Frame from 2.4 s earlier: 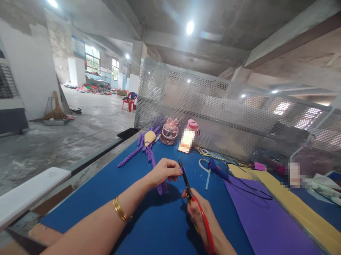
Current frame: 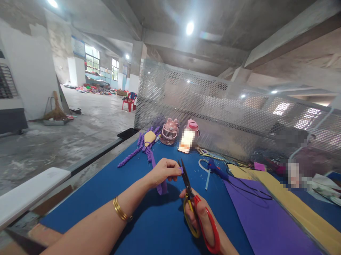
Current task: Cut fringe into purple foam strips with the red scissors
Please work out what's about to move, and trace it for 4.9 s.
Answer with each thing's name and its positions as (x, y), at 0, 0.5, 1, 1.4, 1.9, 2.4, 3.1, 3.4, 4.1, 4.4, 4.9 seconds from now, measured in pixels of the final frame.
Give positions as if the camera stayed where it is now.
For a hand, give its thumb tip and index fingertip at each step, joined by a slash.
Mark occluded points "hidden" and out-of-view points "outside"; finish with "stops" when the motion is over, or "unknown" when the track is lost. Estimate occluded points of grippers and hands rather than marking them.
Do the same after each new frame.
left hand: (185, 171)/(178, 176) (185, 171)/(178, 176) (185, 171)/(178, 176) (184, 172)/(178, 176) (183, 173)/(178, 177) (183, 173)/(179, 177) (185, 173)/(179, 177) (186, 172)/(180, 177) (186, 172)/(181, 177) (185, 171)/(180, 176) (181, 164)/(177, 169)

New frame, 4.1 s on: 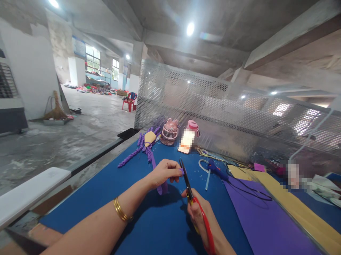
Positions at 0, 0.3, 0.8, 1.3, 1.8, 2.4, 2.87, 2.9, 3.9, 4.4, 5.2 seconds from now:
left hand: (186, 172)/(181, 177) (186, 172)/(180, 176) (182, 164)/(177, 170) (183, 170)/(180, 174) (183, 171)/(181, 175) (184, 171)/(181, 175) (184, 171)/(181, 175) (184, 171)/(181, 175) (184, 173)/(180, 176) (182, 172)/(179, 177) (183, 169)/(180, 175)
right hand: (193, 202)/(183, 198) (192, 202)/(183, 198) (179, 211)/(183, 195) (177, 208)/(185, 195) (178, 209)/(185, 195) (179, 210)/(185, 196) (181, 210)/(185, 196) (181, 210)/(185, 196) (176, 209)/(185, 195) (176, 203)/(185, 194) (176, 200)/(186, 191)

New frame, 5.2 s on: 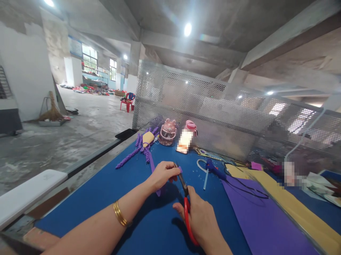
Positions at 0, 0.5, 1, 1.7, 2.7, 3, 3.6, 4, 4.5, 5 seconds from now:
right hand: (174, 201)/(185, 191) (172, 202)/(184, 190) (177, 201)/(184, 194) (175, 203)/(184, 193) (174, 204)/(184, 195) (174, 205)/(184, 195) (176, 205)/(184, 194) (176, 208)/(184, 194) stops

